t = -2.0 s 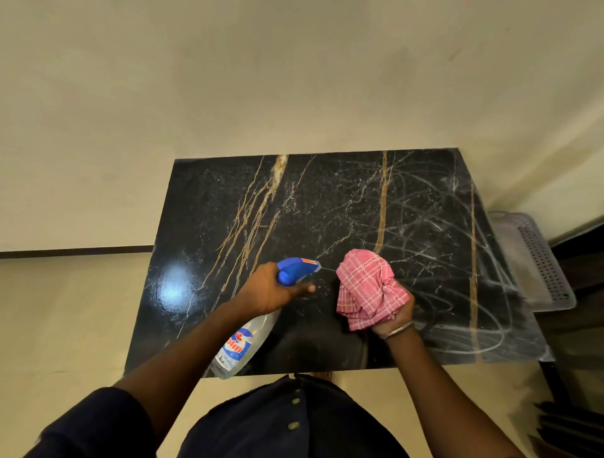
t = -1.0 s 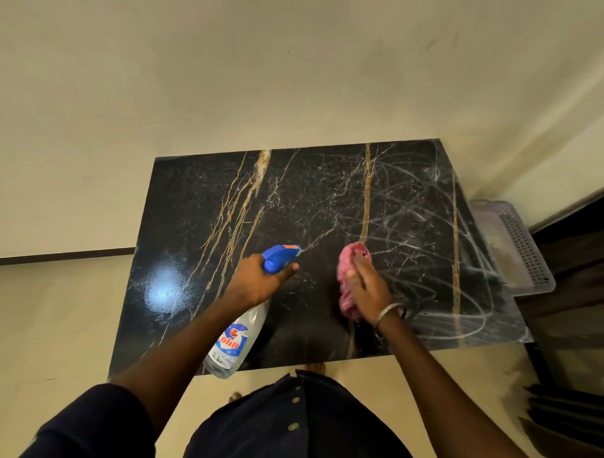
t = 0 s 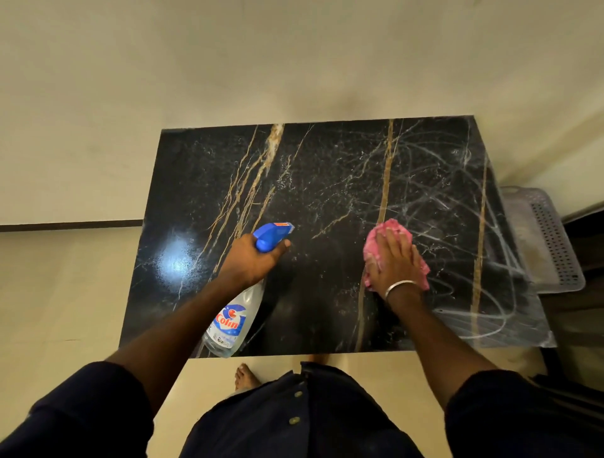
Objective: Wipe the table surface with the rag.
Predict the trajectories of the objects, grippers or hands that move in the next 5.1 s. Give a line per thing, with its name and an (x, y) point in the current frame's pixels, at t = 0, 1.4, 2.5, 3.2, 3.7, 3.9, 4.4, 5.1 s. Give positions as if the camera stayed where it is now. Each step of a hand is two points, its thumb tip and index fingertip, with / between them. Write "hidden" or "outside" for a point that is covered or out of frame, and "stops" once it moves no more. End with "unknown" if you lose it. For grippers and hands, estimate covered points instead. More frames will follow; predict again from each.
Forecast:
clear spray bottle with blue trigger: (243, 297) (222, 255) (231, 227) (251, 203) (251, 201) (251, 195) (252, 191) (247, 221)
pink checked rag: (394, 255) (319, 220) (293, 198) (390, 166) (306, 158) (349, 148) (372, 146) (358, 187)
left hand: (286, 242)/(276, 245) (262, 206)/(250, 214) (269, 179)/(258, 185) (288, 157)/(279, 163) (286, 156)/(276, 157) (287, 152)/(278, 157) (287, 146)/(279, 153) (293, 184)/(282, 181)
right hand: (373, 255)/(382, 234) (297, 220)/(306, 205) (266, 206)/(274, 188) (372, 161)/(386, 150) (287, 169)/(290, 149) (330, 152)/(337, 135) (353, 143)/(367, 129) (374, 174)/(359, 168)

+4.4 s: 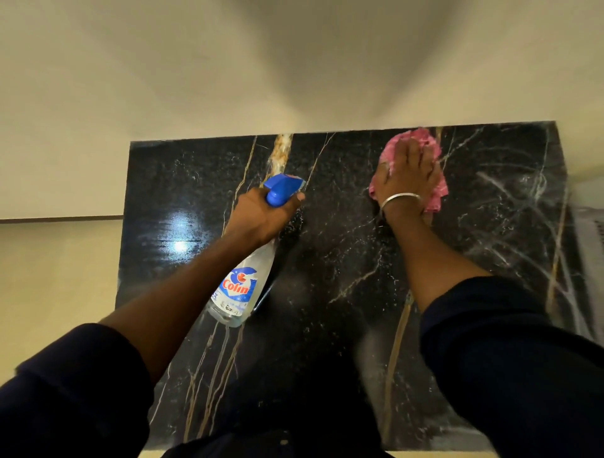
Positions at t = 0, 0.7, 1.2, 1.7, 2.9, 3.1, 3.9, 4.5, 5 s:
clear spray bottle with blue trigger: (250, 257) (244, 326) (277, 375) (280, 369) (309, 278) (319, 271) (344, 242) (379, 223) (363, 243)
pink checked rag: (411, 171) (396, 256) (418, 307) (410, 308) (365, 223) (381, 206) (394, 161) (544, 152) (433, 173)
left hand: (298, 194)/(286, 195) (307, 272)/(292, 261) (345, 322)/(326, 315) (335, 319)/(324, 305) (353, 216)/(332, 207) (362, 215)/(346, 207) (383, 183)/(366, 175) (424, 169)/(412, 162) (407, 183)/(393, 178)
right hand: (385, 166)/(405, 144) (421, 243)/(398, 229) (446, 289)/(418, 275) (436, 291)/(415, 283) (339, 237)/(347, 202) (365, 216)/(366, 186) (371, 180)/(373, 145) (527, 153)/(548, 126) (411, 179)/(421, 150)

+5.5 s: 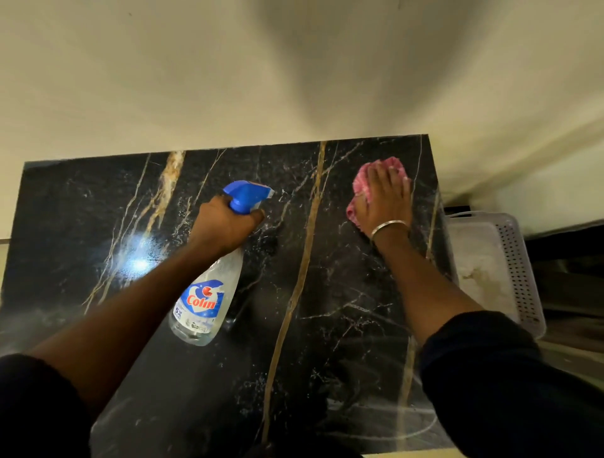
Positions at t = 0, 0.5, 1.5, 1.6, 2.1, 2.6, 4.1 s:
clear spray bottle with blue trigger: (216, 270) (203, 275) (219, 280) (220, 280) (206, 308) (233, 315) (225, 326)
pink checked rag: (379, 192) (382, 201) (425, 215) (425, 216) (303, 258) (418, 247) (425, 266)
left hand: (259, 210)/(248, 207) (247, 212)/(234, 213) (267, 221)/(259, 216) (268, 221)/(258, 215) (254, 245)/(243, 244) (282, 258)/(272, 244) (269, 267)/(260, 261)
right hand: (360, 196)/(373, 170) (363, 199)/(382, 175) (408, 215)/(424, 192) (410, 215)/(426, 194) (280, 264)/(288, 232) (400, 249)/(412, 222) (411, 265)/(427, 241)

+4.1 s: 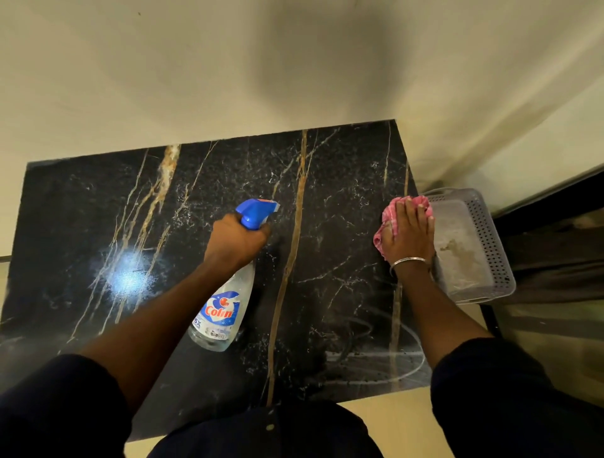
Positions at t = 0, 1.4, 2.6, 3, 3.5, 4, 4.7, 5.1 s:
clear spray bottle with blue trigger: (230, 280) (208, 339) (175, 382) (173, 385) (188, 400) (271, 393) (319, 371) (321, 366)
pink checked rag: (403, 228) (290, 312) (244, 373) (363, 362) (285, 376) (411, 358) (367, 356) (460, 346)
left hand: (266, 226)/(258, 223) (249, 284)/(239, 284) (220, 325)/(212, 318) (220, 331)/(212, 316) (238, 343)/(227, 330) (325, 350)/(321, 335) (368, 325)/(359, 316) (370, 319)/(356, 307)
right hand: (390, 227)/(402, 207) (269, 320)/(280, 284) (220, 398)/(222, 353) (343, 370)/(355, 333) (264, 386)/(273, 348) (396, 360)/(402, 329) (350, 374)/(351, 332) (448, 354)/(453, 318)

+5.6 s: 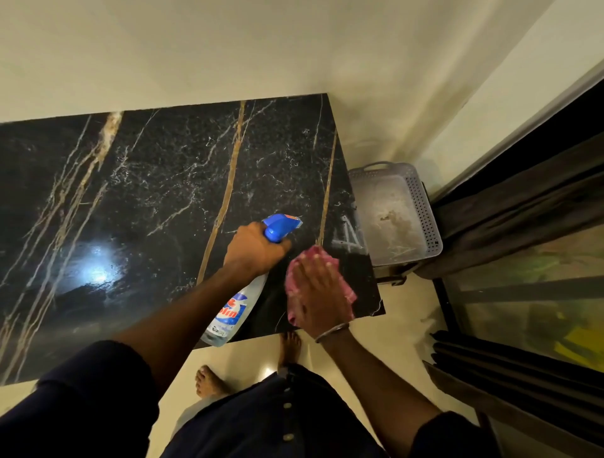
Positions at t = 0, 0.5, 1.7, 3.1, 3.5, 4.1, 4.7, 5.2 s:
clear spray bottle with blue trigger: (244, 286) (244, 279) (232, 272) (229, 249) (241, 263) (237, 272) (253, 270) (255, 245)
pink checked rag: (319, 285) (352, 270) (362, 240) hidden hidden (338, 234) (357, 282) (355, 254)
left hand: (286, 243)/(277, 238) (289, 238)/(279, 231) (273, 226)/(263, 225) (282, 209)/(265, 189) (289, 218)/(276, 207) (291, 230)/(282, 217) (308, 229)/(299, 215) (297, 195)/(289, 191)
right hand: (293, 297)/(300, 261) (332, 275)/(340, 245) (351, 237)/(362, 220) unknown

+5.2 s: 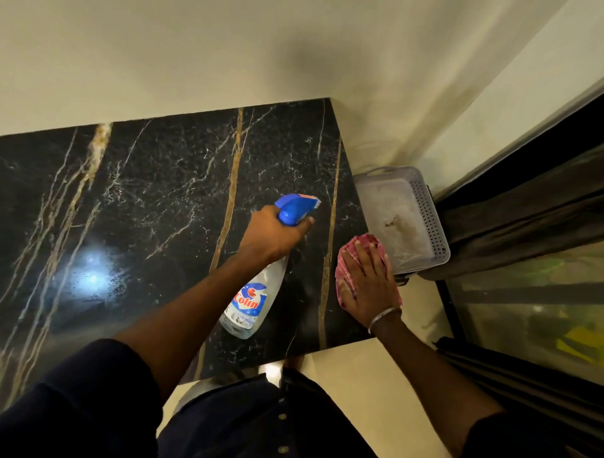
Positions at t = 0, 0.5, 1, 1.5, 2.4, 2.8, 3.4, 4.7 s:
clear spray bottle with blue trigger: (264, 273) (241, 220) (251, 179) (264, 198) (283, 214) (278, 189) (235, 180) outside
pink checked rag: (366, 272) (336, 167) (322, 118) (351, 220) (345, 193) (325, 123) (315, 122) hidden
left hand: (307, 219)/(298, 213) (282, 167)/(271, 164) (283, 124)/(271, 127) (303, 145)/(290, 148) (322, 162)/(306, 161) (311, 137)/(298, 138) (263, 124)/(255, 128) outside
right hand: (344, 282)/(351, 249) (323, 179)/(326, 153) (310, 127)/(311, 103) (337, 231)/(339, 200) (329, 198)/(331, 175) (311, 139)/(311, 113) (297, 124)/(299, 102) unknown

